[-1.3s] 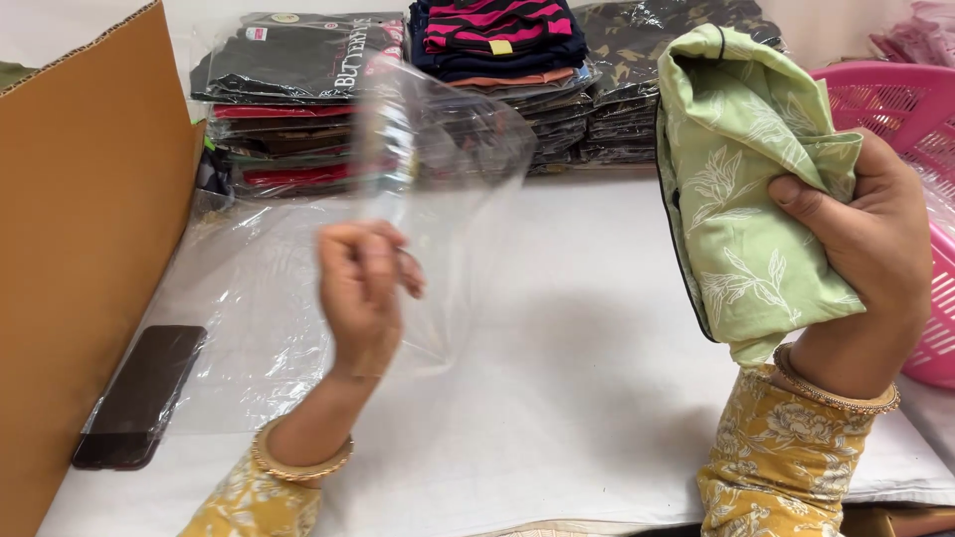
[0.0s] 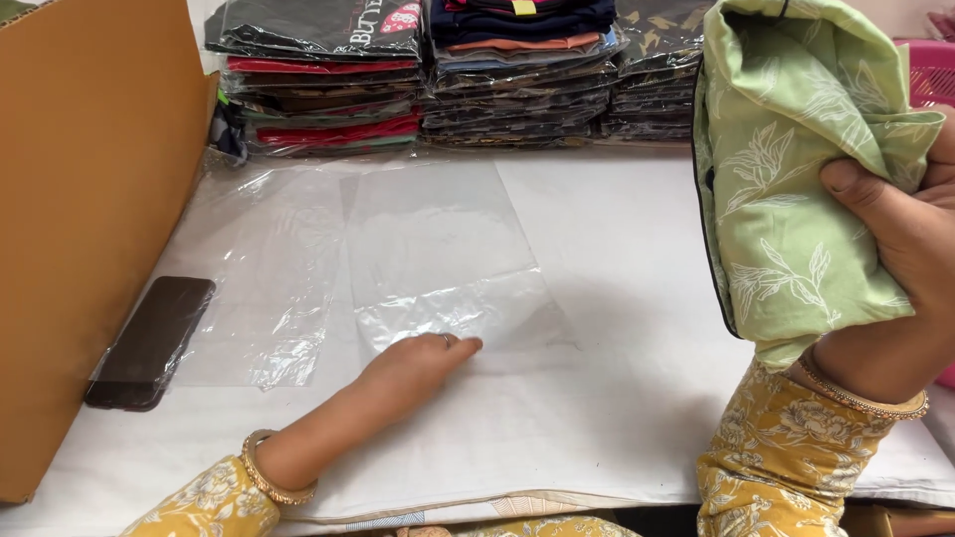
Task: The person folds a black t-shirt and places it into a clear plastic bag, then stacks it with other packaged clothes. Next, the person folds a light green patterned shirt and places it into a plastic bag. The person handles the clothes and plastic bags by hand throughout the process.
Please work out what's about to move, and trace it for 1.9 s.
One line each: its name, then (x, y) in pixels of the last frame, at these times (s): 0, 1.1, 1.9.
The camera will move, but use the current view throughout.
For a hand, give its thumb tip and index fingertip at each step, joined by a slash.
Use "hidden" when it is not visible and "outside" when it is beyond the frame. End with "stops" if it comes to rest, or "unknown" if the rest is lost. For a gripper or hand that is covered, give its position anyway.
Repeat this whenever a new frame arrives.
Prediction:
light green patterned shirt: (806, 179) (679, 225) (519, 382)
clear plastic bag: (445, 254) (431, 250) (431, 233)
left hand: (448, 371)/(472, 347) (478, 333)/(487, 307) (491, 280)/(501, 275)
right hand: (825, 161)/(849, 121) (727, 270)/(751, 227) (567, 379)/(532, 363)

